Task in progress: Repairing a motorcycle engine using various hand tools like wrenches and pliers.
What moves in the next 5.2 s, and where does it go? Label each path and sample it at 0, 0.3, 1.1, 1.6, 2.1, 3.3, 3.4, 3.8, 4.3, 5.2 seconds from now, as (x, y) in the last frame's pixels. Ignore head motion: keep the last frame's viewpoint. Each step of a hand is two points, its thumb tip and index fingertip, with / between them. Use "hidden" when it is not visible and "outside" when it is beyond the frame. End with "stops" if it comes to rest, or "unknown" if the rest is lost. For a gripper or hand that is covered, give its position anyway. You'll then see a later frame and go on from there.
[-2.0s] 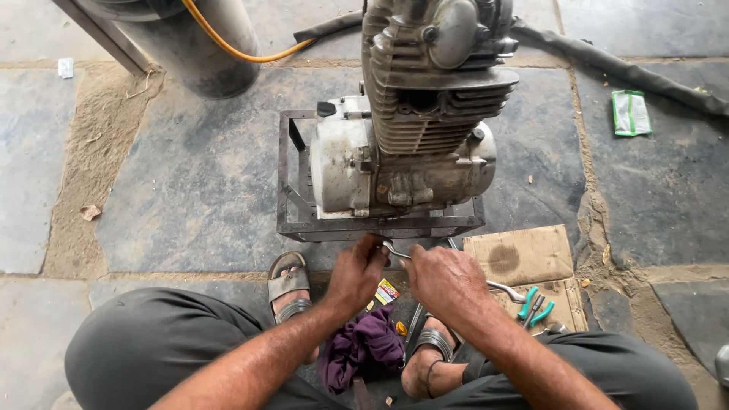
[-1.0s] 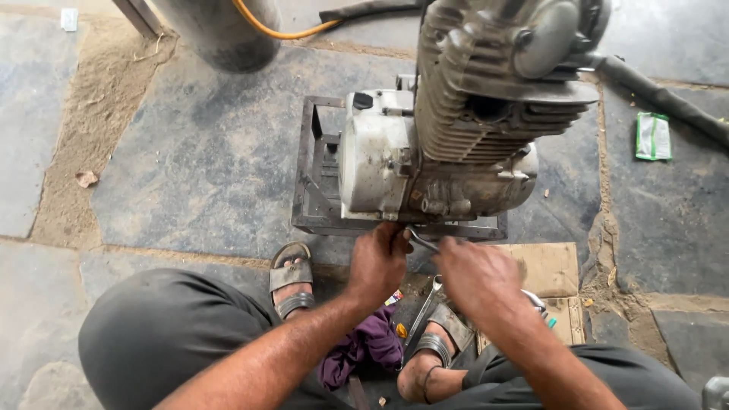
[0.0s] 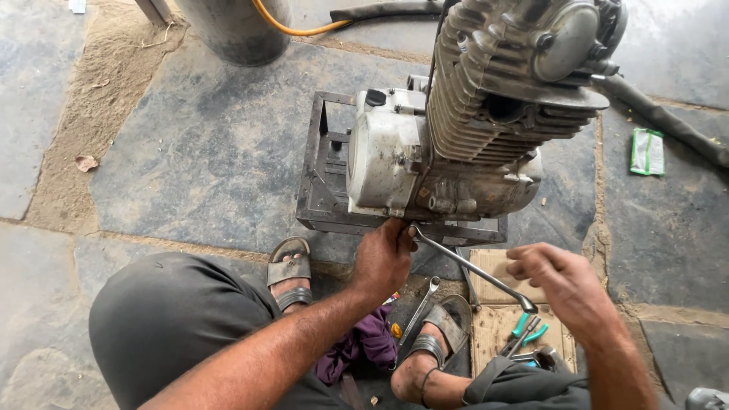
long silver ring wrench: (474, 269) (482, 265) (325, 178) (459, 257) (465, 262) (462, 196) (444, 194) (335, 224) (683, 88) outside
left hand: (411, 227)/(412, 234) (410, 228)/(412, 234) (408, 242)/(405, 227) (392, 237)/(397, 230) (409, 232)/(405, 225) (408, 233)/(410, 228) (410, 236)/(413, 229) (420, 266)/(416, 245) (470, 238)/(461, 214) outside
right hand: (518, 256)/(512, 255) (618, 252)/(552, 260) (317, 175)/(314, 172) (506, 259)/(496, 253) (481, 263)/(473, 258) (438, 204)/(441, 202) (418, 200)/(429, 196) (363, 223)/(356, 217) (605, 110)/(589, 114) outside

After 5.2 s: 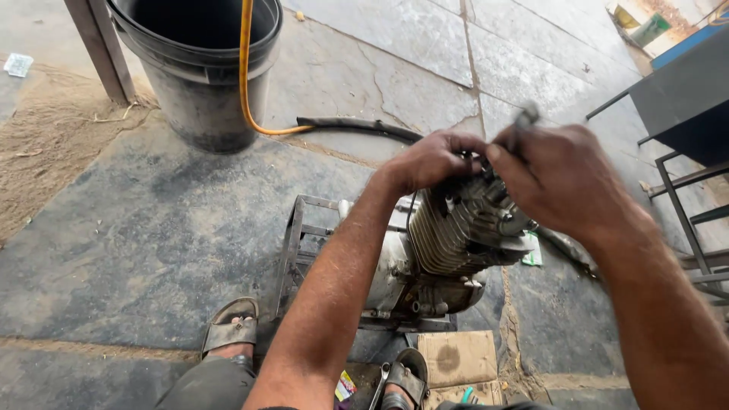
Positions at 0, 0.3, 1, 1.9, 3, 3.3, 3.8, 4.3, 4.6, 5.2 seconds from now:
long silver ring wrench: (507, 142) (430, 125) (422, 153) (424, 168) (446, 162) (447, 163) (457, 166) (455, 171) (461, 159) (503, 125)
left hand: (478, 164)/(496, 158) (472, 177)/(478, 163) (505, 181)/(505, 157) (490, 147)/(489, 163) (386, 116)/(411, 120) (394, 115)/(418, 113) (421, 120)/(442, 124) (406, 129)/(432, 138) (447, 127)/(437, 95) (554, 127)/(572, 115)
right hand: (499, 150)/(501, 159) (447, 145)/(460, 153) (402, 163)/(412, 158) (497, 160)/(492, 131) (507, 173)/(483, 168) (483, 172)/(479, 168) (475, 180)/(480, 168) (475, 178)/(481, 168) (478, 171)/(480, 159) (501, 157)/(497, 146)

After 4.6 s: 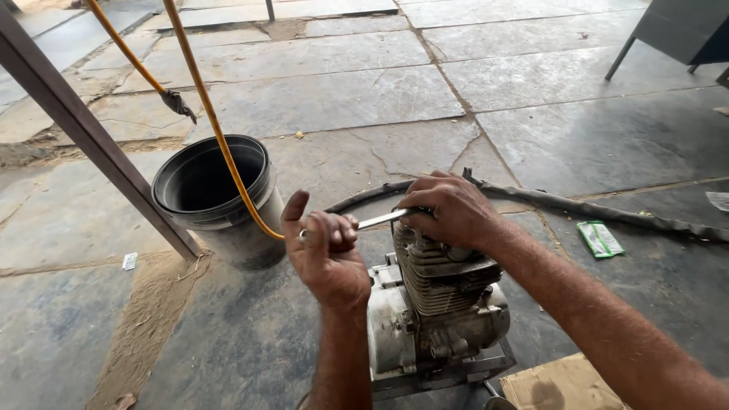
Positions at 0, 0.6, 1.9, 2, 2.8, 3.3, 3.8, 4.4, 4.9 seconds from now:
long silver ring wrench: (367, 223) (354, 197) (496, 258) (496, 256) (509, 240) (484, 250) (511, 223) (542, 219) (425, 223)
left hand: (313, 219)/(306, 196) (365, 194)/(378, 177) (426, 205)/(439, 191) (424, 207)/(441, 194) (428, 210)/(444, 199) (428, 210)/(441, 199) (424, 203)/(435, 194) (419, 207)/(432, 189) (427, 214)/(436, 201)
right hand: (405, 220)/(405, 208) (383, 214)/(378, 206) (477, 248)/(476, 243) (476, 245)/(475, 238) (520, 248)/(537, 256) (479, 277)/(514, 250) (544, 245)/(529, 217) (569, 246)/(555, 219) (432, 226)/(453, 235)

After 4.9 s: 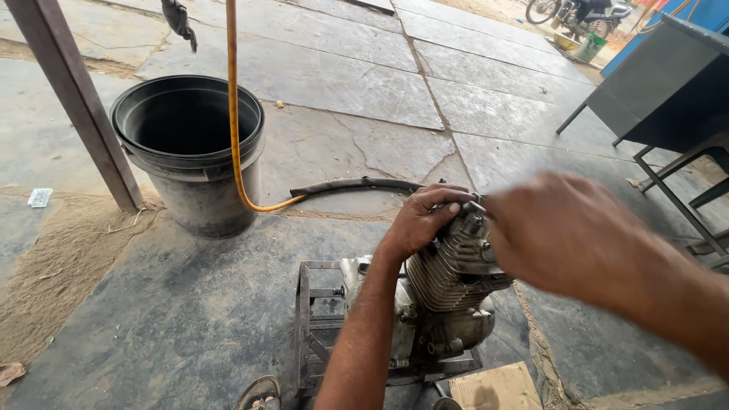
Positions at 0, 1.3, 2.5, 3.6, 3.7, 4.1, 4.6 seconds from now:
long silver ring wrench: (487, 213) (482, 213) (533, 209) (544, 221) (538, 221) (526, 222) (530, 228)
left hand: (459, 206)/(469, 196) (461, 205)/(460, 190) (464, 205)/(474, 179) (466, 208)/(462, 200) (463, 210)/(461, 202) (467, 211)/(455, 206) (471, 211)/(465, 203)
right hand: (498, 217)/(511, 230) (450, 226)/(456, 241) (584, 209)/(568, 215) (586, 227)/(572, 231) (578, 227)/(565, 230) (569, 230)/(558, 232) (560, 234)/(560, 234)

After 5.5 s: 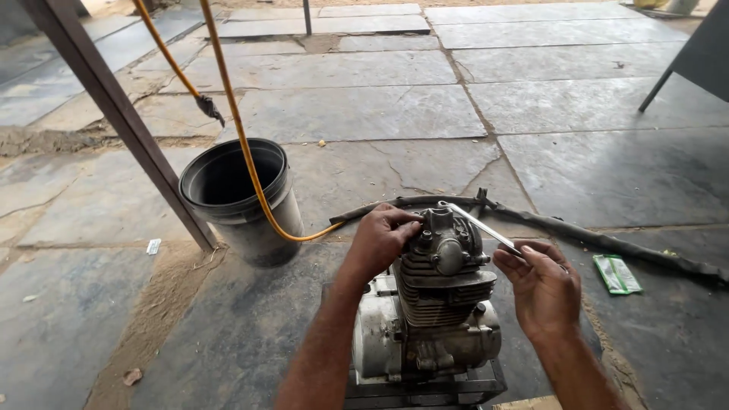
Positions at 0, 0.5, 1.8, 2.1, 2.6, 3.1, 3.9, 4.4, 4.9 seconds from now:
long silver ring wrench: (499, 237) (510, 241) (575, 248) (567, 250) (556, 251) (551, 248) (535, 243) (537, 244) (540, 246)
left hand: (416, 221)/(419, 218) (413, 223)/(415, 215) (422, 225)/(417, 218) (424, 228)/(419, 216) (419, 225)/(416, 216) (398, 208)/(408, 224) (419, 226)/(413, 216) (435, 229)/(433, 222) (446, 234)/(444, 223)
right hand: (528, 249)/(520, 242) (550, 250)/(539, 247) (602, 251)/(590, 246) (592, 252)/(583, 245) (582, 250)/(576, 248) (587, 251)/(576, 248) (566, 254)/(555, 253) unknown

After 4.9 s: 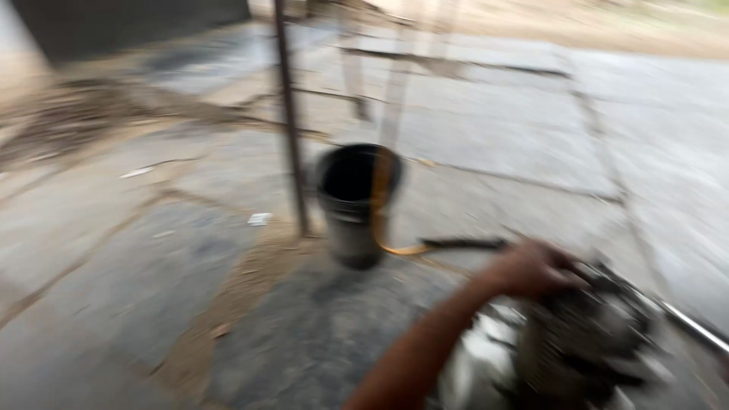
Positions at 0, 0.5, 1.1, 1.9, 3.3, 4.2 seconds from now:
long silver ring wrench: (721, 327) outside outside outside (728, 337) (722, 325)
left hand: (588, 279)/(581, 266) (570, 259)/(555, 255) (564, 253)/(562, 252) (567, 256)/(561, 251) (575, 258)/(564, 252) (570, 243)/(562, 243)

